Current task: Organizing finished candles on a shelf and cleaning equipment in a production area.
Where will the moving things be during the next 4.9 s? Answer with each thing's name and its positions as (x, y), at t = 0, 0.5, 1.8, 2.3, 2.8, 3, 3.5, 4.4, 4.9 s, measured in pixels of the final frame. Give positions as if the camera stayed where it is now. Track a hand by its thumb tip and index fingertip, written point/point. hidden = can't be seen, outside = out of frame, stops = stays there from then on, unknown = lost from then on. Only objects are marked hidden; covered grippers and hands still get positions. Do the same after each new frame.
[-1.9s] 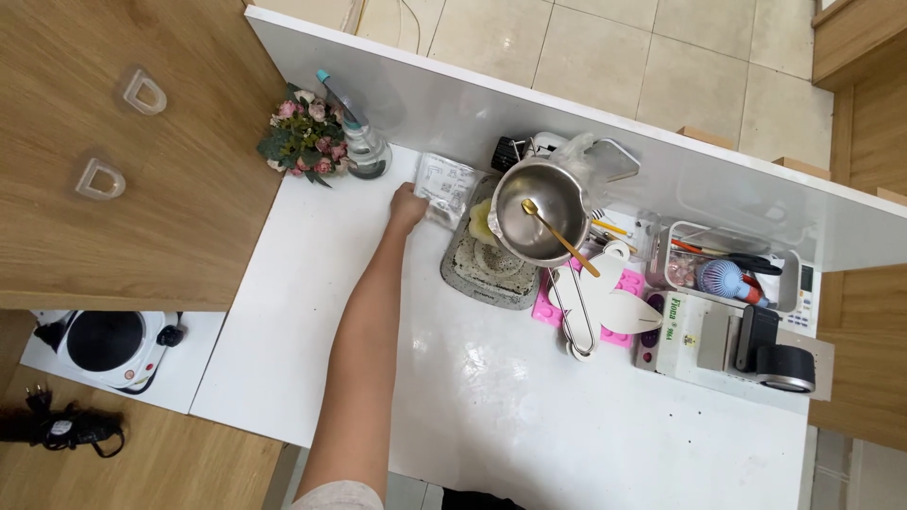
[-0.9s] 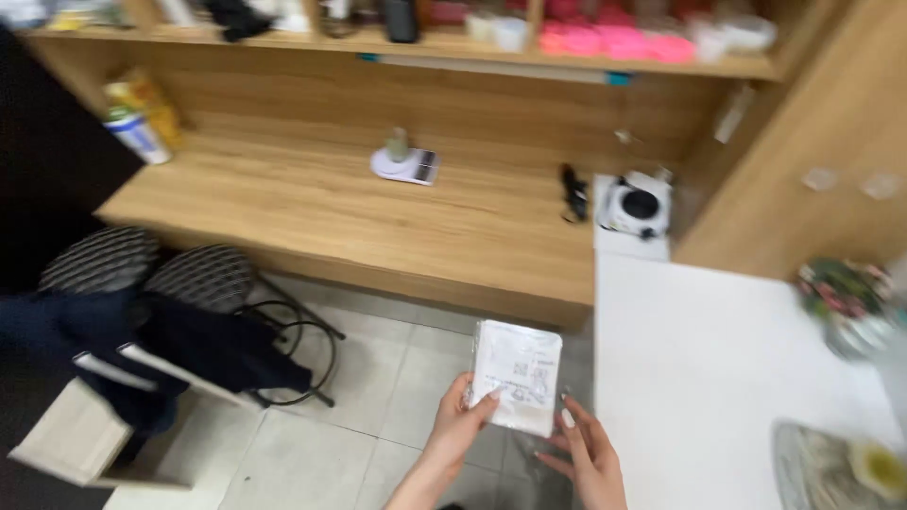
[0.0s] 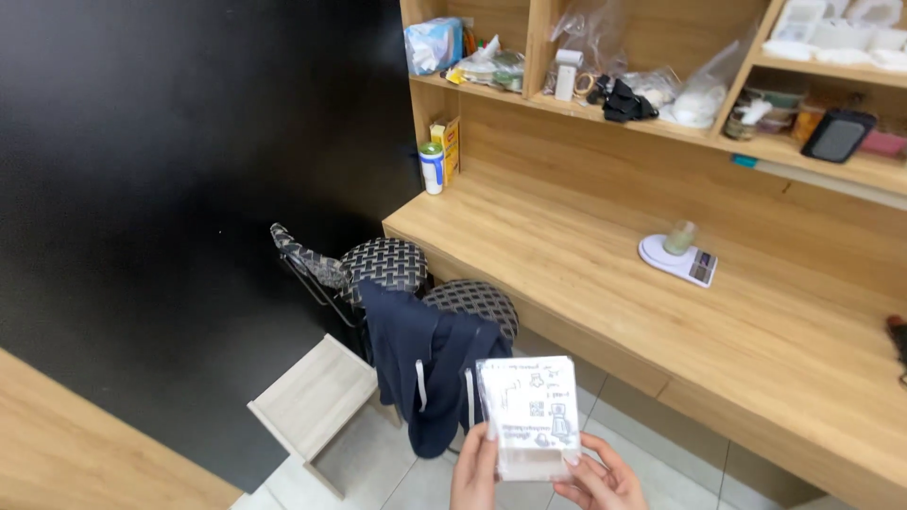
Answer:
white printed plastic packet: (531, 417) (548, 291) (480, 69) hidden hidden hidden hidden hidden hidden
left hand: (491, 435)/(502, 425) (533, 333)/(529, 326) (518, 75)/(518, 73) (573, 206)/(579, 204) (755, 264)/(773, 257) (891, 366)/outside outside outside outside
right hand: (577, 462)/(573, 436) (587, 324)/(582, 308) unknown

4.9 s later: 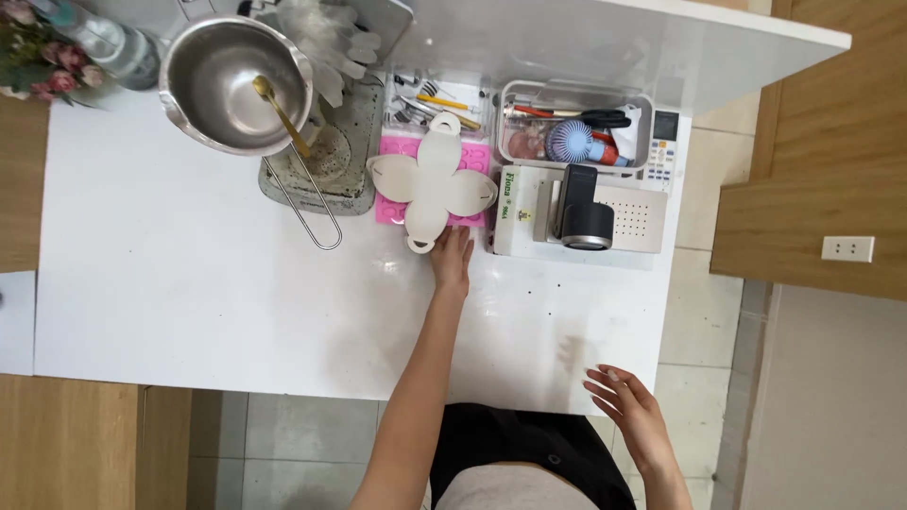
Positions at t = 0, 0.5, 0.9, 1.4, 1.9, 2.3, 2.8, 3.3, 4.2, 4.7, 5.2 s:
left hand: (455, 232)/(457, 228) (460, 224)/(455, 215) (465, 242)/(465, 235) (491, 272)/(492, 262) (535, 411)/(483, 389) (616, 488)/(543, 500) (636, 421)/(557, 370) (593, 396)/(540, 362) unknown
right hand: (618, 378)/(601, 373) (607, 351)/(592, 346) (608, 314)/(596, 308) (589, 312)/(579, 297) (562, 397)/(561, 356) (574, 392)/(564, 322) (579, 360)/(564, 311) (572, 339)/(570, 310) unknown

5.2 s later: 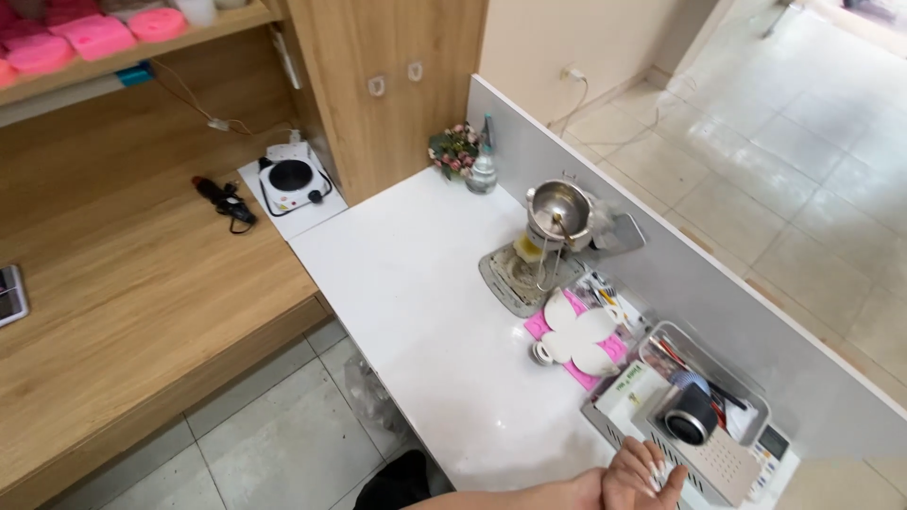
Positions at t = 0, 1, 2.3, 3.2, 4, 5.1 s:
black handheld folding fan: (689, 412) (689, 412) (689, 412) (689, 412) (671, 384) (669, 329)
white tissue wipe: (740, 418) (740, 418) (740, 418) (740, 418) (728, 403) (677, 397)
left hand: (647, 488)/(670, 500) (635, 468)/(669, 499) (600, 443)/(618, 450) (620, 406)/(617, 346) (633, 399)/(681, 384) (674, 324)/(696, 319)
right hand: (687, 466)/(663, 469) outside/(631, 483) (653, 411)/(660, 426) (760, 439)/(754, 441) (745, 412)/(752, 415) (684, 403)/(695, 404)

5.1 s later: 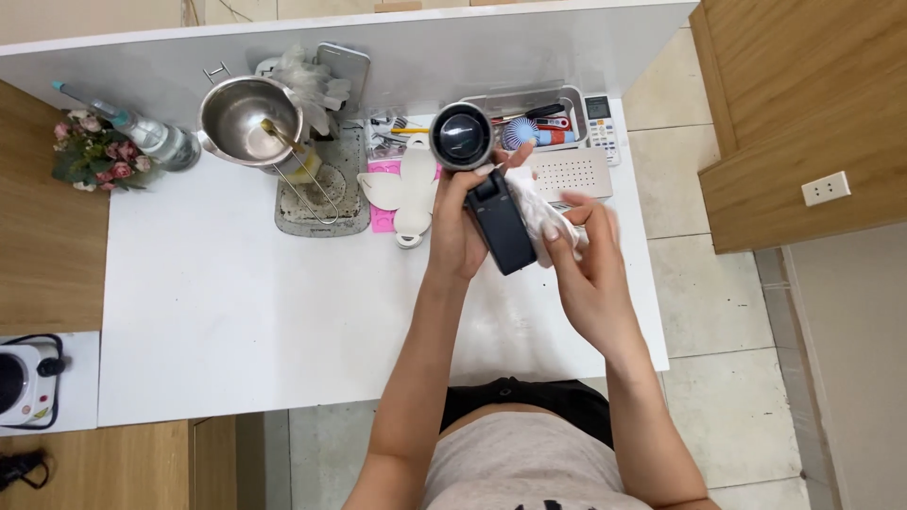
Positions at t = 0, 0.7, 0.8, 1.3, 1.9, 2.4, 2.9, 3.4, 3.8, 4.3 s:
black handheld folding fan: (482, 184) (529, 192) (528, 190) (516, 199) (531, 213) (526, 216) (514, 216) (493, 195) (469, 181) (481, 188)
white tissue wipe: (544, 215) (500, 246) (501, 246) (557, 233) (562, 239) (558, 242) (553, 239) (502, 232) (488, 254) (512, 193)
left hand: (481, 169)/(492, 139) (479, 159)/(547, 140) (480, 163)/(547, 134) (515, 184)/(508, 137) (538, 208)/(529, 142) (530, 210)/(528, 154) (513, 199)/(524, 160) (466, 171)/(502, 153) (434, 163)/(486, 139) (450, 173)/(500, 140)
right hand: (554, 231)/(562, 223) (534, 275)/(501, 246) (533, 275)/(505, 246) (521, 240)/(532, 211) (529, 246)/(530, 221) (526, 247)/(527, 223) (541, 248)/(539, 215) (516, 277)/(497, 247) (508, 293)/(489, 270) (523, 250)/(517, 210)

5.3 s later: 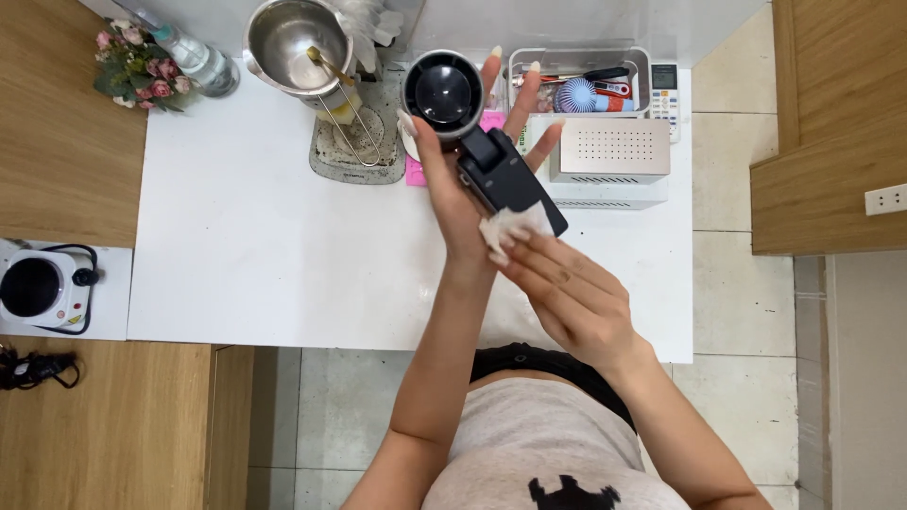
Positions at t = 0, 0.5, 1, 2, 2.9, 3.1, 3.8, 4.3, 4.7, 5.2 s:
black handheld folding fan: (479, 146) (490, 155) (485, 161) (512, 160) (485, 142) (453, 144) (484, 132) (489, 127) (463, 123) (468, 151)
white tissue wipe: (513, 229) (543, 181) (541, 196) (517, 192) (487, 186) (475, 213) (488, 159) (498, 189) (482, 206) (571, 188)
left hand: (409, 123)/(467, 67) (465, 117)/(487, 64) (450, 140)/(475, 54) (452, 154)/(561, 138) (398, 170)/(514, 116) (373, 141)/(491, 96) (410, 139)/(531, 92) (414, 120)/(534, 87) (395, 112)/(490, 79) (402, 134)/(470, 111)
right hand: (518, 270)/(511, 256) (555, 229)/(546, 190) (545, 237)/(543, 210) (508, 263)/(494, 214) (479, 250)/(480, 193) (475, 275)/(464, 231) (517, 222)/(484, 168) (510, 245)/(496, 207) (516, 253)/(490, 221) (624, 200)/(587, 155)

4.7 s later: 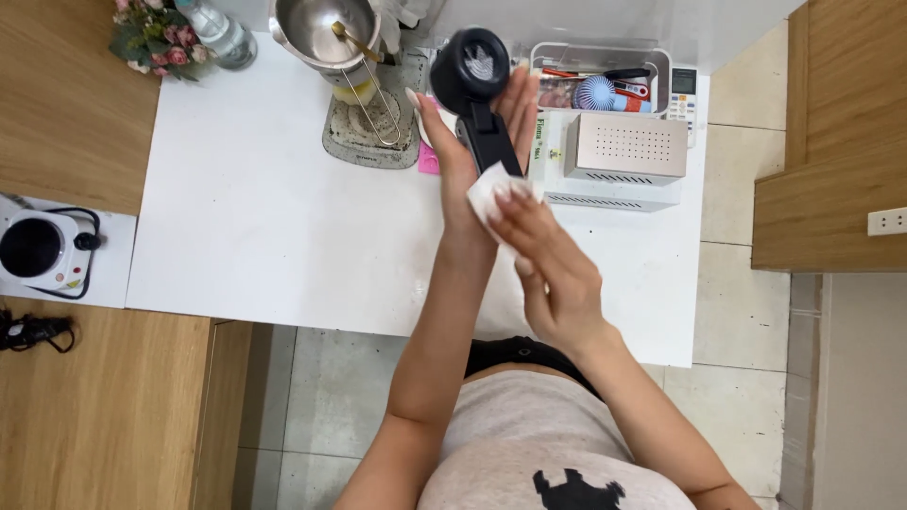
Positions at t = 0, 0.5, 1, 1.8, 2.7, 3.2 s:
black handheld folding fan: (480, 113) (482, 142) (472, 151) (497, 107) (486, 107) (489, 106)
white tissue wipe: (497, 195) (587, 182) (584, 206) (498, 157) (474, 138) (505, 125)
left hand: (412, 98)/(510, 70) (417, 121)/(487, 102) (409, 146)/(477, 132) (465, 127)/(508, 125) (463, 147)/(511, 138) (468, 128)/(494, 91)
right hand: (529, 244)/(504, 211) (640, 196)/(606, 150) (628, 211)/(586, 177) (510, 219)/(493, 173) (486, 205)/(467, 156) (511, 190)/(505, 136)

